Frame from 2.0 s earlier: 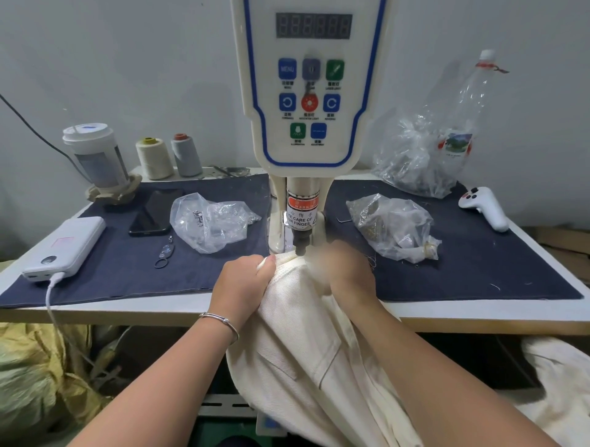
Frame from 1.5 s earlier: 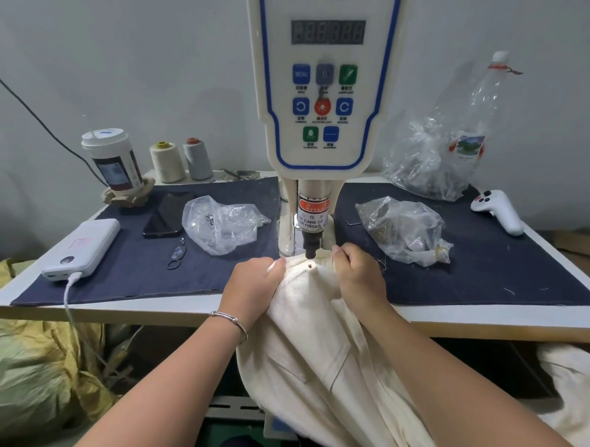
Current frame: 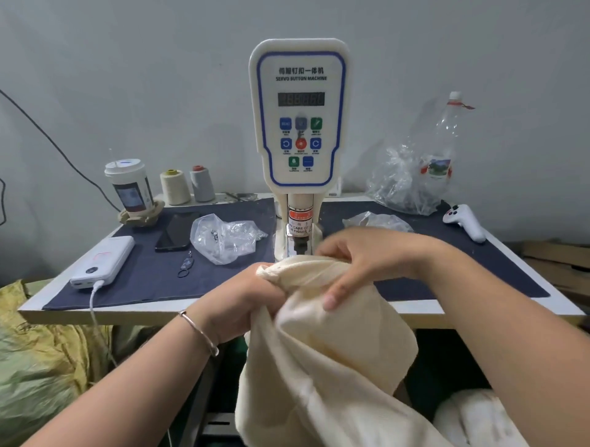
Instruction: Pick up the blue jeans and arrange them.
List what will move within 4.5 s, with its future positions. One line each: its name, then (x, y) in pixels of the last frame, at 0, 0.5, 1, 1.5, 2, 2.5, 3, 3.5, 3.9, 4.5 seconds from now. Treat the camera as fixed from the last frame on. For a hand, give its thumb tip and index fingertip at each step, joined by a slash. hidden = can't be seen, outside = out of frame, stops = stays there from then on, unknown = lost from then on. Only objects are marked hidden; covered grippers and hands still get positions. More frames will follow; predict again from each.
cream denim trousers: (323, 355) (323, 349) (297, 346) (301, 343) (298, 344) (299, 342) (297, 343) stops
left hand: (277, 317)/(307, 303) (277, 286)/(296, 284) (251, 287)/(259, 285) (250, 288)/(232, 298) (251, 287)/(237, 297) (251, 287)/(243, 296) (251, 286)/(234, 296) stops
right hand: (318, 309)/(314, 279) (308, 277)/(296, 274) (357, 249)/(359, 257) (375, 250)/(371, 252) (380, 247)/(379, 251) (386, 245)/(384, 246) (334, 249)/(331, 254) (306, 259)/(304, 255) (306, 264)/(301, 257) (311, 257)/(307, 249)

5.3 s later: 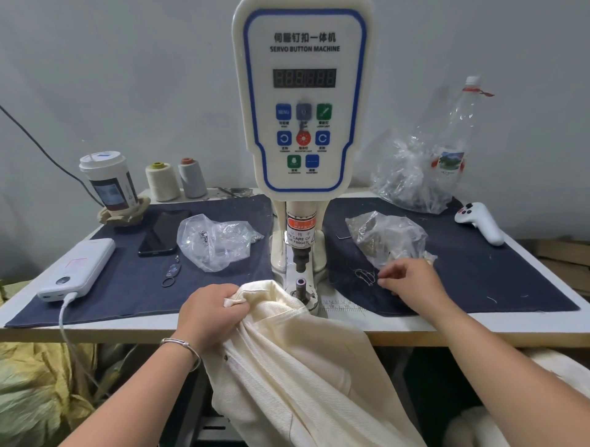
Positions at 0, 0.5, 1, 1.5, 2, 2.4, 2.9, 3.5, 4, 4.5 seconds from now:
cream denim trousers: (297, 369) (298, 370) (297, 371) (297, 368) (298, 371) (297, 372) (292, 374) (308, 397) (320, 363) (330, 357)
left hand: (243, 301)/(227, 310) (243, 301)/(228, 311) (244, 301)/(228, 312) (243, 300)/(226, 310) (242, 300)/(224, 310) (243, 299)/(225, 310) (254, 300)/(231, 311) (288, 387)/(297, 365) (280, 290)/(286, 291) (280, 262)/(283, 271)
right hand: (378, 282)/(377, 279) (376, 286)/(371, 286) (373, 285)/(372, 279) (355, 263)/(355, 261) (300, 274)/(304, 271) (297, 280)/(299, 276) (319, 273)/(317, 273) (359, 355)/(338, 346) (324, 275)/(313, 283) (325, 253)/(354, 271)

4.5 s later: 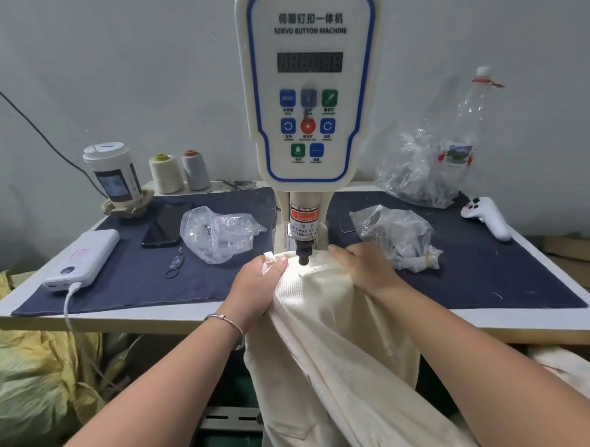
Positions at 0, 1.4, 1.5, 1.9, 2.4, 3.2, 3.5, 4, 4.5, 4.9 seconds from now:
cream denim trousers: (332, 350) (324, 353) (321, 350) (324, 350) (322, 358) (331, 397) (334, 397) (305, 365) (282, 355) (281, 348)
left hand: (283, 255)/(286, 264) (281, 268)/(274, 280) (280, 269)/(271, 281) (282, 268)/(272, 281) (265, 262)/(256, 275) (311, 320)/(308, 302) (292, 353)/(304, 338) (283, 293)/(292, 289) (260, 272)/(259, 293) (265, 277)/(264, 292)
right hand: (329, 246)/(357, 265) (340, 256)/(355, 274) (338, 255)/(354, 274) (339, 255)/(355, 274) (333, 253)/(345, 269) (288, 285)/(299, 292) (354, 363)/(342, 326) (314, 285)/(322, 265) (406, 251)/(386, 248) (389, 247)/(390, 254)

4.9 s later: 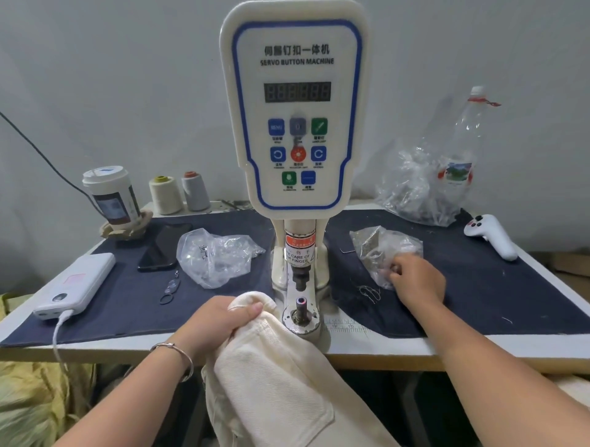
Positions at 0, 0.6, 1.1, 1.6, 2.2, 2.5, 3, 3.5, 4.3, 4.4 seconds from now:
cream denim trousers: (278, 380) (280, 385) (279, 387) (281, 391) stops
right hand: (391, 268)/(392, 275) (393, 263)/(394, 268) (408, 269)/(404, 265) (387, 271)/(385, 267) (378, 292)/(369, 287) (387, 287)/(378, 280) (386, 285)/(383, 280) (313, 292)/(313, 282) (314, 294)/(317, 286) (314, 294)/(318, 284)

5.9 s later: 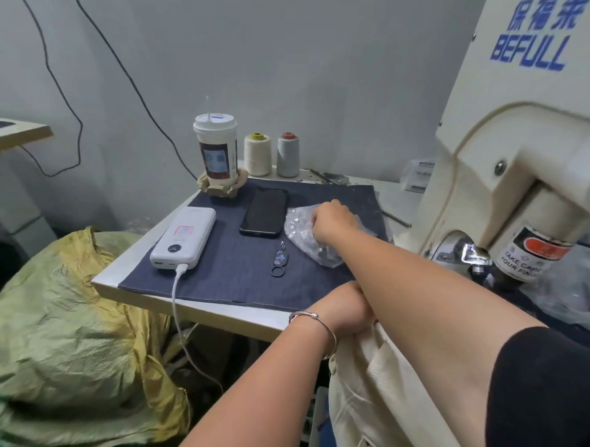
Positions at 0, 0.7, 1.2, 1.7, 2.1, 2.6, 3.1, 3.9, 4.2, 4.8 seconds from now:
cream denim trousers: hidden (399, 402) (432, 416) (426, 411) (427, 411) (427, 412) (429, 412) outside outside outside
right hand: (319, 238)/(318, 219) (335, 198)/(329, 201) (578, 332)/(583, 348) (543, 332)/(547, 339) (541, 338)/(550, 342) (510, 306)/(519, 308) (472, 311)/(481, 308) (550, 367)/(542, 348) outside outside

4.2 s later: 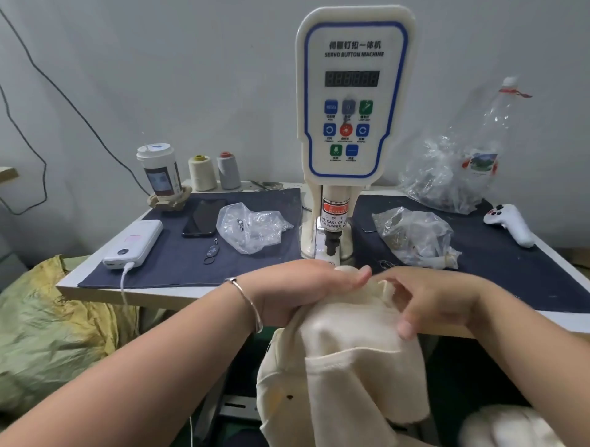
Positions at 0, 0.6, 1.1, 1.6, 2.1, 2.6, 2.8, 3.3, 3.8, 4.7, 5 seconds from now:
cream denim trousers: (343, 361) (359, 358) (339, 352) (343, 338) (340, 333) (340, 325) (342, 325) (334, 325) (334, 330) (334, 336) (333, 337)
left hand: (376, 280)/(369, 300) (327, 330)/(332, 338) (304, 320)/(328, 303) (318, 265)/(319, 274) (314, 249)/(298, 268) (312, 240)/(299, 271) (320, 252)/(314, 263) (316, 254)/(311, 275) (313, 253)/(285, 275) (312, 263)/(288, 283) (305, 264)/(287, 282)
right hand: (395, 342)/(343, 318) (404, 295)/(380, 300) (386, 315)/(366, 310) (352, 252)/(342, 255) (342, 231)/(370, 251) (341, 234)/(367, 259) (351, 261)/(341, 258) (333, 241)/(340, 249) (345, 239)/(352, 259) (351, 243)/(352, 255) (351, 245)/(351, 248)

